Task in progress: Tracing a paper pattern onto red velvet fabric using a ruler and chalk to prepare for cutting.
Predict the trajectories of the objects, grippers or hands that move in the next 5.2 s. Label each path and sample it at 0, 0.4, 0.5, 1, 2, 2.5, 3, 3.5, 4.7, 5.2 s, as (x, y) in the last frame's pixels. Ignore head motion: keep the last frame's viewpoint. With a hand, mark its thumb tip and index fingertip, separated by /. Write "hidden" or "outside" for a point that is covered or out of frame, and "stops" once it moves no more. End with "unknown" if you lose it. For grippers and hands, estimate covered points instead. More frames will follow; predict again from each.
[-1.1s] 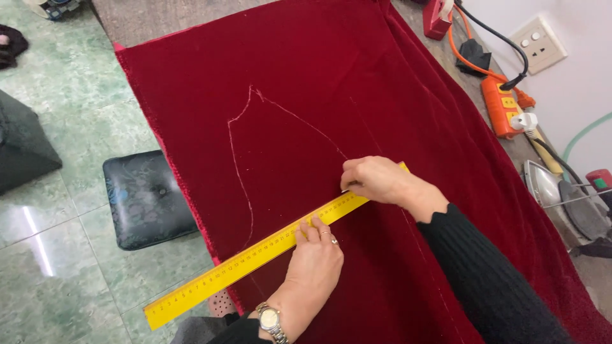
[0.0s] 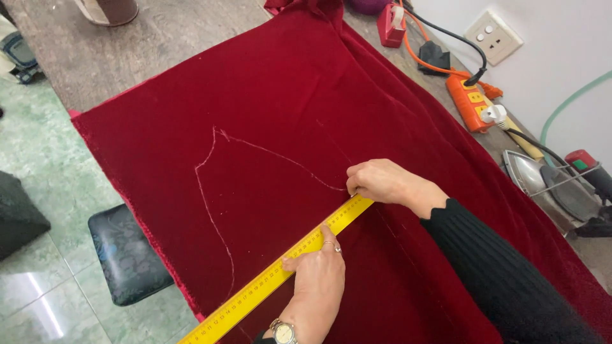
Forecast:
yellow ruler: (274, 276) (274, 276) (273, 275) (274, 274) (299, 285) (290, 255) (297, 248) (295, 248) (280, 225) (282, 230)
white tailor's chalk: hidden hidden (387, 212) (419, 273) outside outside outside outside outside outside
left hand: (317, 273)/(327, 237) (326, 270)/(323, 236) (316, 277)/(310, 239) outside (179, 208)/(182, 195) (187, 146)/(193, 144) (209, 127)/(205, 130) stops
right hand: (358, 193)/(355, 197) (380, 193)/(379, 194) (390, 215)/(390, 215) (421, 278)/(418, 269) outside outside outside outside outside outside

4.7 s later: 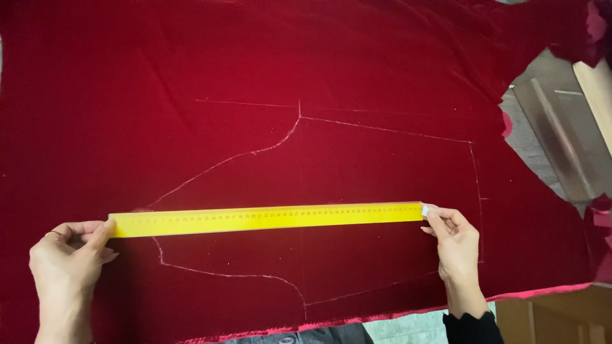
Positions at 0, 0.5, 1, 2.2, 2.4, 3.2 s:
yellow ruler: (268, 218) (273, 218) (296, 216) (285, 221) (279, 221) (280, 215)
white tailor's chalk: (426, 210) (427, 213) (427, 212) (144, 207) (130, 203) hidden
left hand: (111, 220)/(107, 228) (113, 219)/(109, 226) (115, 220)/(113, 229) (180, 247)/(166, 224) (191, 254)/(173, 220) (214, 257)/(198, 214)
right hand: (428, 213)/(427, 209) (432, 214)/(432, 214) (431, 211)/(431, 216) (152, 206)/(148, 203) (137, 203)/(132, 202) (159, 200)/(171, 208)

